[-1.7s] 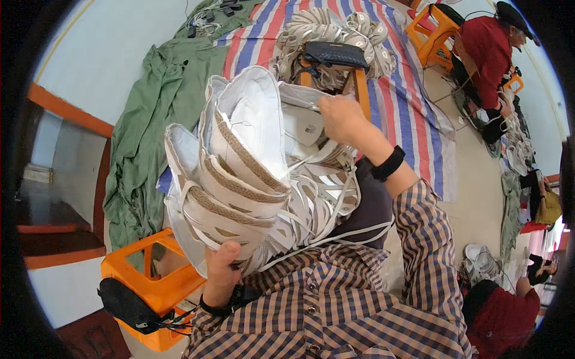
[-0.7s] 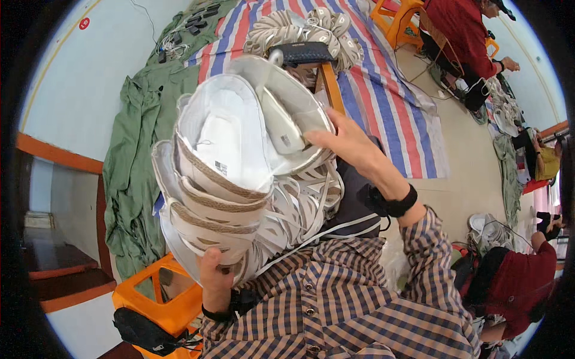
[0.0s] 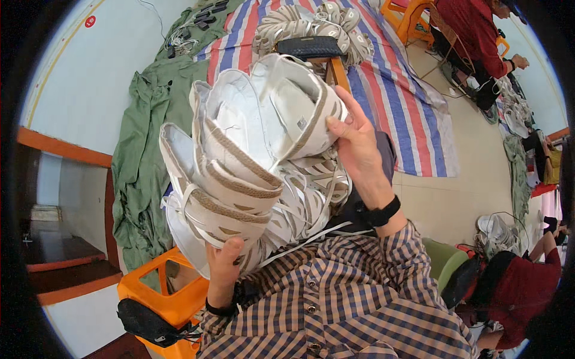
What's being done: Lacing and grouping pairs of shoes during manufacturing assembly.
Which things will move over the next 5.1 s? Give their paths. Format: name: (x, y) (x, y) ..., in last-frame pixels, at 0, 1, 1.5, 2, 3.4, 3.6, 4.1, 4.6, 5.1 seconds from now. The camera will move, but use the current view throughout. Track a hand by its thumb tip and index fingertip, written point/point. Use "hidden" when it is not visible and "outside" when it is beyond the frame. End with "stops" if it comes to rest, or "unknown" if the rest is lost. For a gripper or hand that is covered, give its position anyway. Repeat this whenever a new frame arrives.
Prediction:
stack of beige and white shoe uppers: (225, 175) (237, 159) (245, 142) (233, 152) (245, 162) (260, 146) (305, 105) (298, 105) (333, 86)
beige and white shoe upper: (301, 108) (279, 119) hidden hidden hidden hidden hidden hidden hidden
beige and white shoe upper: hidden hidden hidden hidden (314, 125) (328, 112) (353, 133) (358, 132) hidden
left hand: (241, 241)/(231, 221) (284, 230)/(275, 222) (258, 195)/(249, 182) (214, 225)/(210, 210) (227, 219)/(239, 216) (250, 185)/(259, 183) (325, 125)/(314, 137) (292, 133)/(289, 127) (314, 162)/(305, 120)
right hand: (329, 120)/(336, 91) (305, 128)/(291, 116) (301, 128)/(292, 111) (330, 101)/(339, 88) (314, 126)/(313, 110) (354, 141)/(355, 128) (354, 165)/(362, 159) (374, 155)/(375, 163) (344, 117)/(345, 118)

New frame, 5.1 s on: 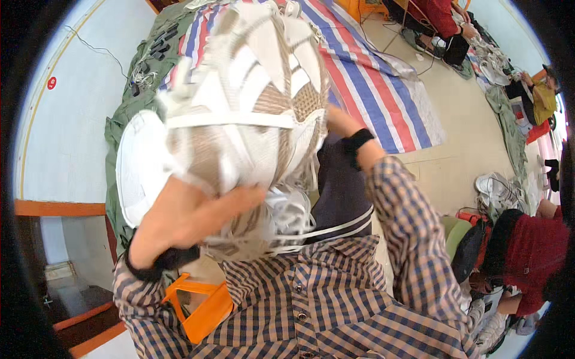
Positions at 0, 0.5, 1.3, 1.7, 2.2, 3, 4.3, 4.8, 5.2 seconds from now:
stack of beige and white shoe uppers: (247, 103) (250, 91) (275, 99) (266, 100) (266, 90) (240, 116) (247, 87) (274, 91) (274, 95)
white shoelace: hidden (235, 77) (276, 103) (264, 101) hidden hidden hidden hidden hidden
left hand: (243, 191)/(233, 145) (274, 134)/(263, 119) (310, 146)/(309, 119) (306, 140)/(300, 137) (291, 122)/(289, 112) (235, 176)/(228, 141) (236, 137)/(224, 113) (280, 133)/(277, 123) (285, 117)/(280, 106)
right hand: (296, 119)/(300, 117) (294, 111)/(300, 117) (294, 129)/(299, 96) (284, 125)/(281, 90) (272, 86)/(274, 69) (287, 105)/(283, 84) (305, 148)/(310, 153) (300, 167)/(302, 168) (330, 139)/(333, 134)

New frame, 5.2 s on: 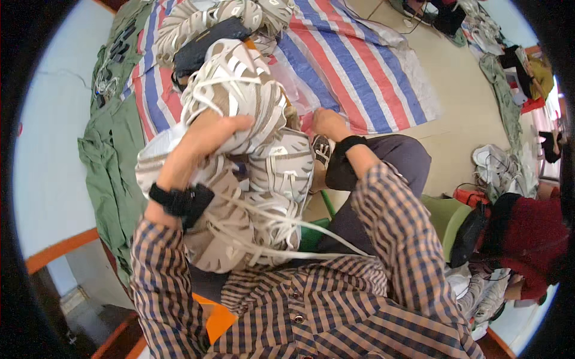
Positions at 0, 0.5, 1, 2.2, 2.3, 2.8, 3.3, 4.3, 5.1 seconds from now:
stack of beige and white shoe uppers: (234, 94) (220, 113) (216, 106) (249, 98) (245, 101) (248, 104) (253, 113) (252, 118) (251, 118)
long nested stack of laced shoe uppers: (217, 215) (217, 215) (217, 215) (217, 215) (217, 215) (206, 207) (213, 205) (205, 215) (205, 215)
white shoelace: hidden hidden hidden (253, 104) (249, 106) (242, 133) stops
left hand: (249, 121)/(243, 104) (239, 165)/(233, 136) (232, 158)/(228, 127) (283, 139)/(270, 110) (286, 146)/(273, 116) (201, 165)/(187, 160) (203, 176)/(200, 175) (214, 116)/(209, 114) (211, 172)/(198, 147)
right hand: (310, 125)/(313, 119) (276, 164)/(280, 151) (268, 137)/(261, 126) (265, 140)/(285, 96) (265, 136)/(278, 93) (291, 107)/(288, 81) (304, 128)/(297, 106) (305, 142)/(295, 117) (297, 132)/(295, 109)

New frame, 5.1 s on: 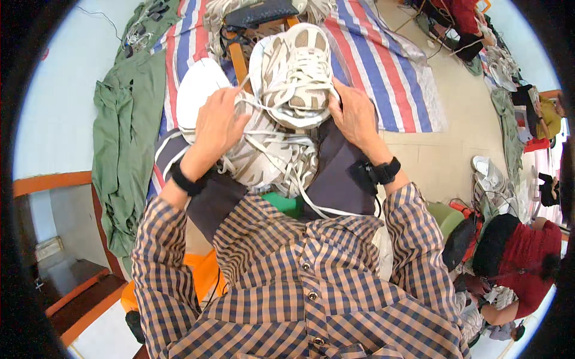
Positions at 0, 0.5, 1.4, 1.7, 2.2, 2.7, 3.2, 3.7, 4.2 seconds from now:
white shoelace: (307, 74) (305, 71) (299, 65) (358, 109) (332, 96) (330, 93) (340, 96) (353, 85) (325, 103)
left hand: (243, 116)/(238, 89) (272, 105)/(269, 78) (298, 53)/(296, 59) outside (286, 98)/(269, 76) (279, 100)/(268, 85) (275, 99)/(265, 85) (275, 100)/(265, 84) (274, 99)/(264, 91)
right hand: (333, 97)/(334, 78) (332, 100)/(334, 80) (329, 103)/(334, 86) (332, 103)/(338, 86) (326, 107)/(340, 101) (322, 114)/(336, 107) (334, 110)/(336, 104) (368, 75)/(359, 79) (323, 110)/(335, 76)

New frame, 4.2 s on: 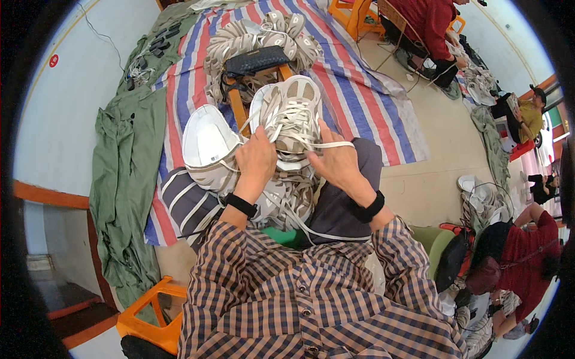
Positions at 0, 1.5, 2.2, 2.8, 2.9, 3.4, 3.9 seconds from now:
white shoelace: (314, 145) (303, 133) (325, 123) (348, 138) (344, 140) (293, 114) (283, 131)
left hand: (270, 143)/(261, 135) (279, 154)/(266, 134) (279, 156)/(268, 134) (278, 153)/(266, 133) (276, 154)/(263, 132) (274, 133)/(274, 112) (258, 158)/(264, 145)
right hand: (313, 152)/(322, 121) (320, 130)/(323, 123) (366, 86)/(366, 81) (446, 131)/(448, 123) (440, 153)/(440, 142) (309, 141)/(314, 117) (309, 145)/(313, 121)

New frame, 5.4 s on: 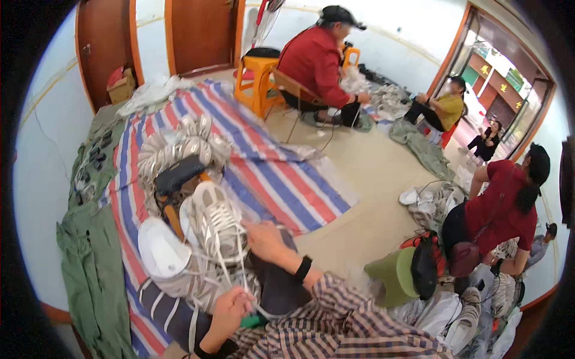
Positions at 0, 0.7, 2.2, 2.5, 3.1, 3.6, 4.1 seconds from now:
white shoelace: (225, 251) (245, 249) (235, 233) (250, 232) (251, 234) (231, 226) (231, 227)
left hand: (247, 296)/(251, 299) (237, 299)/(233, 289) (218, 249)/(211, 240) (217, 249)/(212, 243) (216, 246)/(211, 242) (221, 240)/(211, 221) (215, 235)/(214, 223)
right hand: (251, 236)/(244, 222) (256, 230)/(249, 219) (242, 237)/(227, 219) (272, 229)/(267, 213) (364, 207)/(362, 198) (249, 236)/(248, 217) (250, 248)/(247, 224)

